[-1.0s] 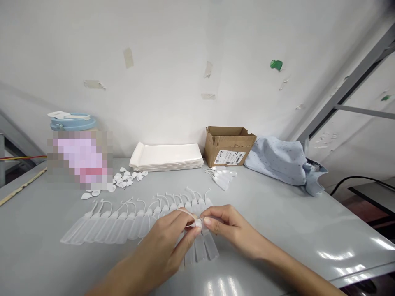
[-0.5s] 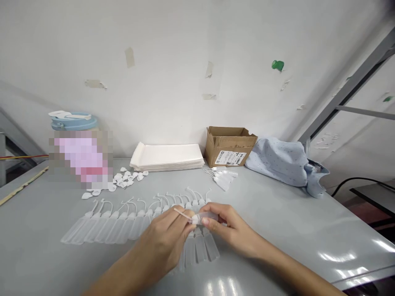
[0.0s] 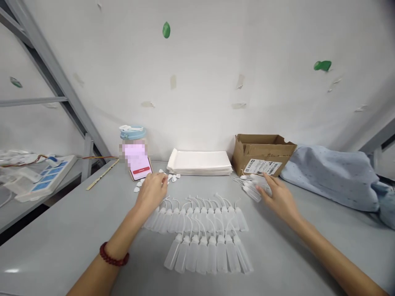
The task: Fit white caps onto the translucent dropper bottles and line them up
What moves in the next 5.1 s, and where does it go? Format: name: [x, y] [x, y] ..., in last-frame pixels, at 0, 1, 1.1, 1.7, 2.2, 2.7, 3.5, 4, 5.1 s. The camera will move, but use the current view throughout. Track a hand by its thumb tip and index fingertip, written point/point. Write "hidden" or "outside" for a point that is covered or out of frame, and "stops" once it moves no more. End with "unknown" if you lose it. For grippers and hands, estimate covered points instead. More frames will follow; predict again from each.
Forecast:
translucent dropper bottle: [241, 220] [246, 219] [253, 209] [255, 199] [248, 209] [240, 215] [238, 220] [245, 222] [243, 218]
small white cap: hidden [183, 183] [186, 186] [211, 199] [217, 205] [227, 214] [227, 216] [231, 218] [228, 216]
left hand: [168, 179]/[172, 180] [186, 183]/[184, 179] [189, 184]/[187, 180] [213, 197]/[211, 197] [221, 204]/[223, 206] [232, 218]/[227, 212] [230, 216]/[227, 218] [232, 221]/[231, 222] [231, 216]/[229, 232]
right hand: [259, 182]/[260, 174] [246, 235]/[238, 210] [250, 226]/[245, 206] [255, 207]/[248, 194] [241, 210]/[235, 200] [237, 220]/[226, 208] [237, 229]/[226, 217] [236, 228]/[230, 214] [239, 229]/[232, 213]

